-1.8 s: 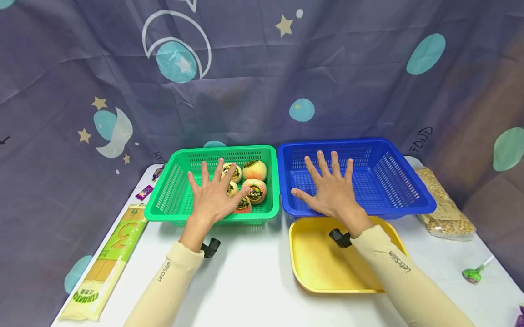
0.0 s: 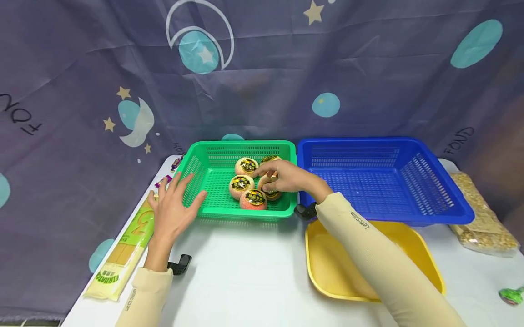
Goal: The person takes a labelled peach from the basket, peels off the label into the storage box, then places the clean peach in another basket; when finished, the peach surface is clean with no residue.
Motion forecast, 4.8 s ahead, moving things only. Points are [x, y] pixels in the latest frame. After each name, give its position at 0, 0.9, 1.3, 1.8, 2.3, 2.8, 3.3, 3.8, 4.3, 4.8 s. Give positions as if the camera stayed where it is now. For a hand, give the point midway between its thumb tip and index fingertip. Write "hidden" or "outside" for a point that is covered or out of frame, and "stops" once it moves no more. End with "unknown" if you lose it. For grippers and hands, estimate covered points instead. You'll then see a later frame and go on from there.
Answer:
red-blushed peach: [253, 201] [253, 201] [253, 201] [253, 201] [253, 201] [253, 201] [248, 201] [247, 198] [249, 187] [270, 188]
black and yellow sticker label: [255, 197] [255, 197] [255, 197] [255, 197] [255, 197] [253, 200] [246, 203] [245, 200] [248, 187] [271, 186]
left hand: [205, 184] [190, 191] [191, 191] [191, 191] [191, 191] [190, 191] [190, 191] [190, 191] [191, 191] [213, 187]
right hand: [265, 184] [257, 199] [259, 201] [259, 200] [256, 199] [257, 202] [251, 204] [251, 202] [253, 187] [275, 188]

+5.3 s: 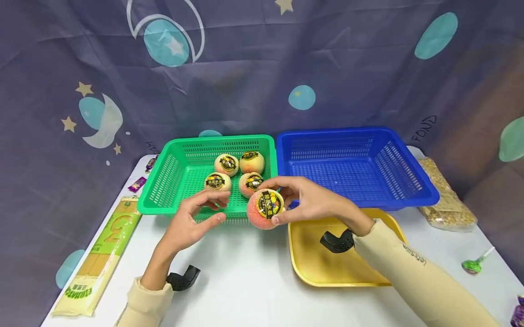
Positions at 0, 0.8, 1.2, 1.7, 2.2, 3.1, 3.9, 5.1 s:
red-blushed peach: [265, 209] [257, 249] [257, 248] [260, 251] [261, 250] [261, 245] [261, 245] [266, 251]
black and yellow sticker label: [269, 203] [256, 248] [255, 244] [259, 250] [261, 248] [309, 246] stops
left hand: [234, 207] [248, 242] [262, 242] [264, 250] [267, 250] [269, 245] [269, 244] [276, 249]
right hand: [272, 208] [262, 248] [266, 246] [259, 246] [264, 244] [313, 236] [319, 238] [413, 178]

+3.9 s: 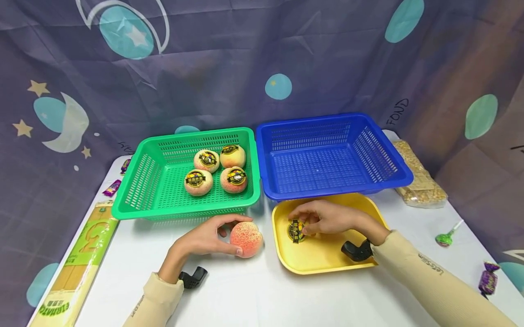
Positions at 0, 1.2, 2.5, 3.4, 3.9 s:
red-blushed peach: [246, 240] [251, 245] [336, 140] [334, 146] [332, 146]
left hand: [254, 238] [261, 243] [347, 136] [344, 142] [350, 129]
right hand: [303, 228] [389, 162] stops

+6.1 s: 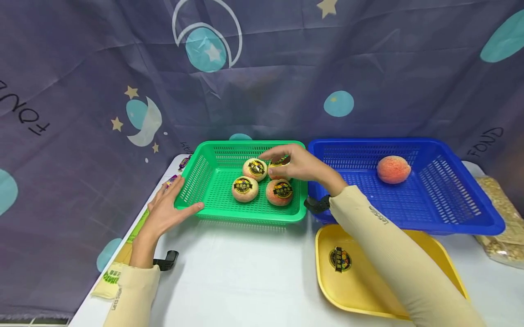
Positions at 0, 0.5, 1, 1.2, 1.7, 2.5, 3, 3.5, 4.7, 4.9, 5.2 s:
pale yellow peach: [245, 189] [245, 189] [244, 190] [243, 191] [241, 192] [254, 205] [282, 255] [285, 256] stops
black and yellow sticker label: [242, 186] [242, 186] [241, 188] [240, 189] [237, 190] [250, 198] [277, 247] [280, 252] [288, 256] [288, 257] [291, 252]
left hand: [197, 189] [198, 190] [198, 190] [198, 190] [197, 190] [201, 190] [248, 223] [273, 248] [294, 262] [294, 261] [292, 257]
right hand: [271, 166] [251, 179] [249, 187] [246, 192] [243, 192] [256, 204] [283, 252] [286, 256] [286, 257] [286, 258] [294, 250]

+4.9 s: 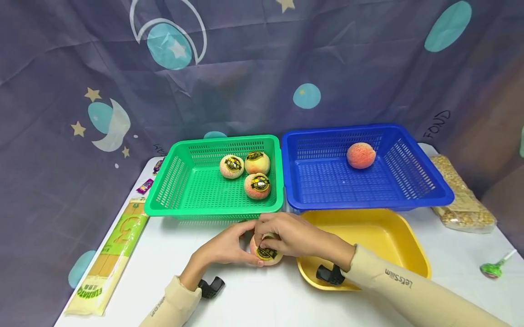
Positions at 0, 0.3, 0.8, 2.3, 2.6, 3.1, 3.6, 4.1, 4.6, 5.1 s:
pale yellow peach: [266, 249] [265, 248] [265, 247] [265, 246] [265, 247] [264, 248] [267, 255] [299, 213] [342, 150] [367, 149]
black and yellow sticker label: [267, 248] [269, 243] [315, 241] [340, 239] stops
left hand: [274, 251] [272, 248] [272, 247] [272, 246] [273, 248] [271, 247] [273, 254] [303, 211] [351, 148] [377, 146]
right hand: [266, 249] [272, 240] [312, 234] [350, 238] [358, 235] [403, 187] [429, 175] [426, 177] stops

